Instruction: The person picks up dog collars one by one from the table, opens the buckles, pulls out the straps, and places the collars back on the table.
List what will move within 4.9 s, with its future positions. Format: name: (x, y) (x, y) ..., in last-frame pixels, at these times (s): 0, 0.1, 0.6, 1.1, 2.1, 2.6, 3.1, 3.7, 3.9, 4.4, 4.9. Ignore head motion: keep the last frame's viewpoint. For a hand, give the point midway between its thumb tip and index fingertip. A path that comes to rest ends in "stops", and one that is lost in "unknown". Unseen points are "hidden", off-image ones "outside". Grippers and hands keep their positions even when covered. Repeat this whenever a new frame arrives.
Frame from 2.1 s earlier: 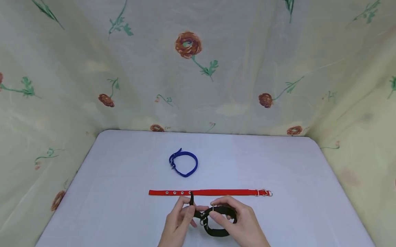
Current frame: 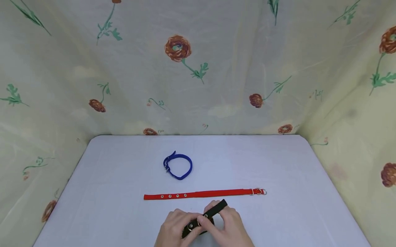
left hand: (212, 215) (211, 214) (212, 213) (212, 210) (209, 208) (210, 209) (209, 209) (206, 208) (206, 209) (210, 212) (208, 212)
right hand: (207, 209) (207, 206) (210, 205) (211, 203) (207, 212) (208, 214) (207, 212) (206, 215) (207, 216) (214, 210) (217, 205)

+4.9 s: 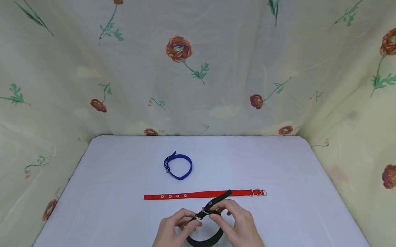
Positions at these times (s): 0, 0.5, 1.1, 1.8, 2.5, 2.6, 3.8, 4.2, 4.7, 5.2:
black dog collar: (205, 226) (207, 224) (204, 227) (205, 227) (205, 227) (205, 227) (203, 226) (198, 224) (199, 219) (197, 221)
left hand: (207, 212) (205, 212) (208, 212) (206, 213) (206, 213) (206, 212) (204, 212) (201, 208) stops
right hand: (216, 206) (224, 200) (215, 207) (218, 206) (216, 206) (217, 206) (216, 204) (207, 202) (213, 198) (207, 199)

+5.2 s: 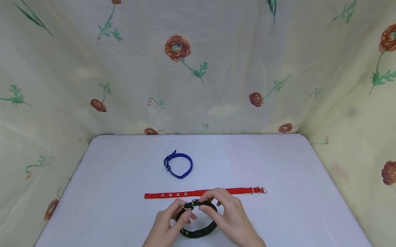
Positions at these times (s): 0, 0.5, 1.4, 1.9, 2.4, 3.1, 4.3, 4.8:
black dog collar: (197, 219) (199, 216) (194, 211) (201, 205) (202, 210) (204, 204) stops
left hand: (201, 204) (194, 204) (152, 188) (159, 201) (161, 203) (163, 198) (178, 163) (178, 159)
right hand: (207, 198) (214, 191) (248, 169) (259, 180) (259, 195) (261, 192) (213, 160) (202, 157)

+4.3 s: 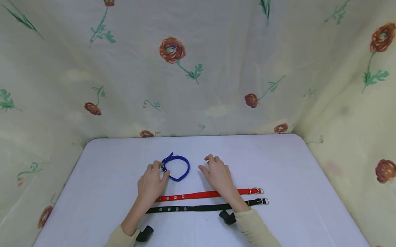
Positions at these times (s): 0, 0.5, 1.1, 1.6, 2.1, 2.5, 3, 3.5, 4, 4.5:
blue dog collar: (176, 167) (176, 167) (176, 166) (179, 170) (181, 178) (182, 187) (185, 197) (186, 198) (192, 208) (195, 214)
left hand: (175, 166) (175, 161) (174, 158) (177, 161) (178, 171) (179, 180) (182, 189) (184, 190) (192, 195) (197, 198)
right hand: (210, 161) (199, 159) (194, 159) (197, 161) (199, 168) (200, 175) (201, 183) (202, 185) (199, 187) (194, 198)

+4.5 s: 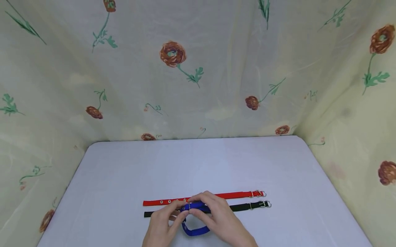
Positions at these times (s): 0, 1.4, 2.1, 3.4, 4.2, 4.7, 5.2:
left hand: (198, 201) (196, 202) (192, 202) (196, 200) (191, 198) (193, 198) (196, 202)

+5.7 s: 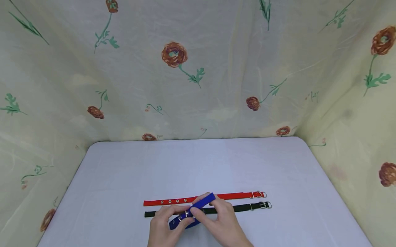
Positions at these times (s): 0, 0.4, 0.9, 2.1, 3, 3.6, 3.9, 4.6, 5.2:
blue dog collar: (189, 215) (189, 215) (189, 215) (189, 223) (191, 226) (196, 222) (196, 224) stops
right hand: (199, 198) (198, 201) (202, 198) (200, 201) (200, 208) (200, 210) (200, 207) (204, 209) (202, 211)

